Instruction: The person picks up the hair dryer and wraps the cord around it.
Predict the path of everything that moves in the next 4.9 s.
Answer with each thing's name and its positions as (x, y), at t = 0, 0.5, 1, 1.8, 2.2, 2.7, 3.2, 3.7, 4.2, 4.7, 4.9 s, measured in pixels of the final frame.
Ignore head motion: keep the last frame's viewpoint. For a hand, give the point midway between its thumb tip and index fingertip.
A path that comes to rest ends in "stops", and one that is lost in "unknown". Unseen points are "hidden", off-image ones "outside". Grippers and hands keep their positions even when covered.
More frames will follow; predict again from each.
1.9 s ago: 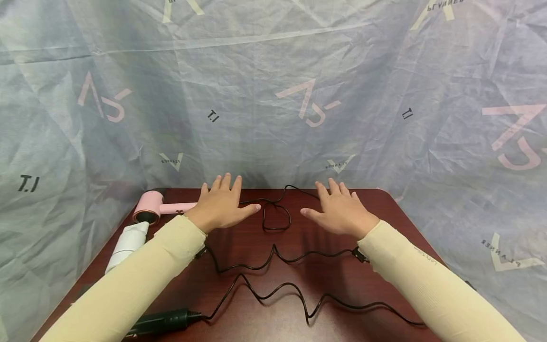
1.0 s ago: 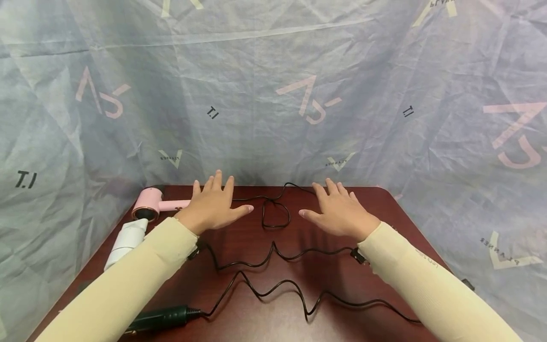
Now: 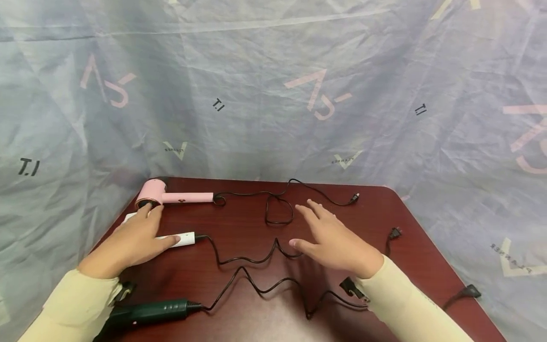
dark green hair dryer with black cord: (122, 314) (122, 314) (122, 314) (99, 327) (97, 328) (98, 325) (104, 302) (132, 269) (156, 235) (180, 212) (183, 210)

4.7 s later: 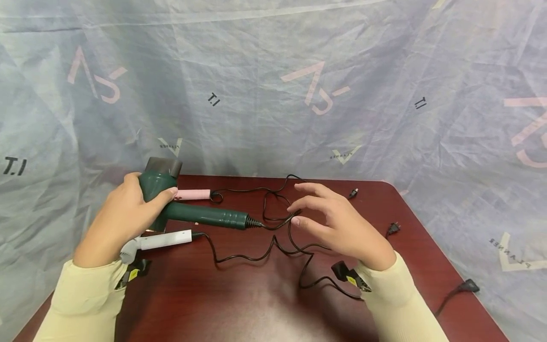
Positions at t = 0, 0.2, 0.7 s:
dark green hair dryer with black cord: (174, 211) (178, 209) (188, 194)
left hand: (157, 184) (161, 180) (170, 164)
right hand: (292, 219) (298, 216) (306, 196)

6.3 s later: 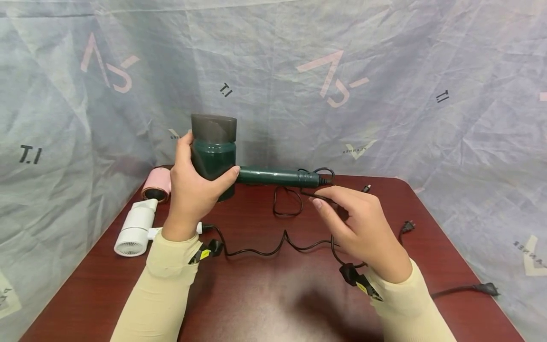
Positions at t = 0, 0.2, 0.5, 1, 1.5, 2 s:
dark green hair dryer with black cord: (246, 175) (249, 179) (251, 183) (255, 190) (255, 193) (254, 196)
left hand: (220, 150) (224, 153) (230, 156) (234, 159) (236, 161) (236, 164)
right hand: (315, 202) (318, 200) (322, 197) (326, 194) stops

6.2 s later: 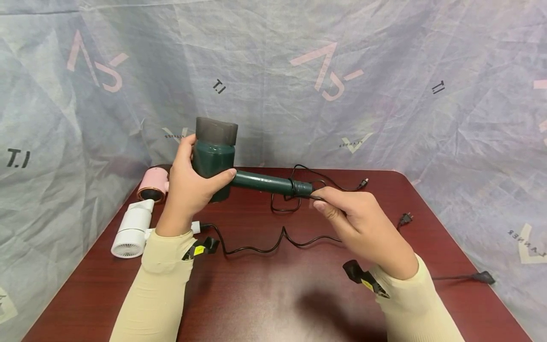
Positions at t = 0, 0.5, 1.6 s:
dark green hair dryer with black cord: (242, 180) (245, 189) (243, 192)
left hand: (219, 152) (229, 159) (229, 162)
right hand: (314, 208) (326, 194) (316, 191)

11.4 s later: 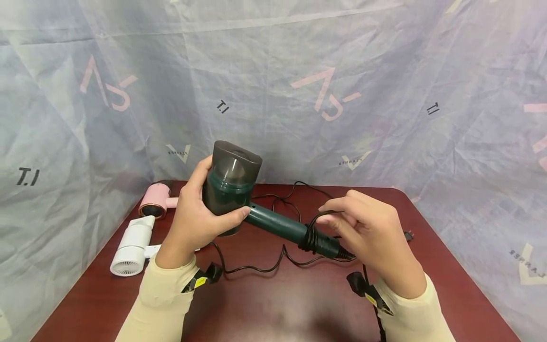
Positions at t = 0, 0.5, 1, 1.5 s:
right hand: (321, 219) (317, 219) (318, 221) (309, 214)

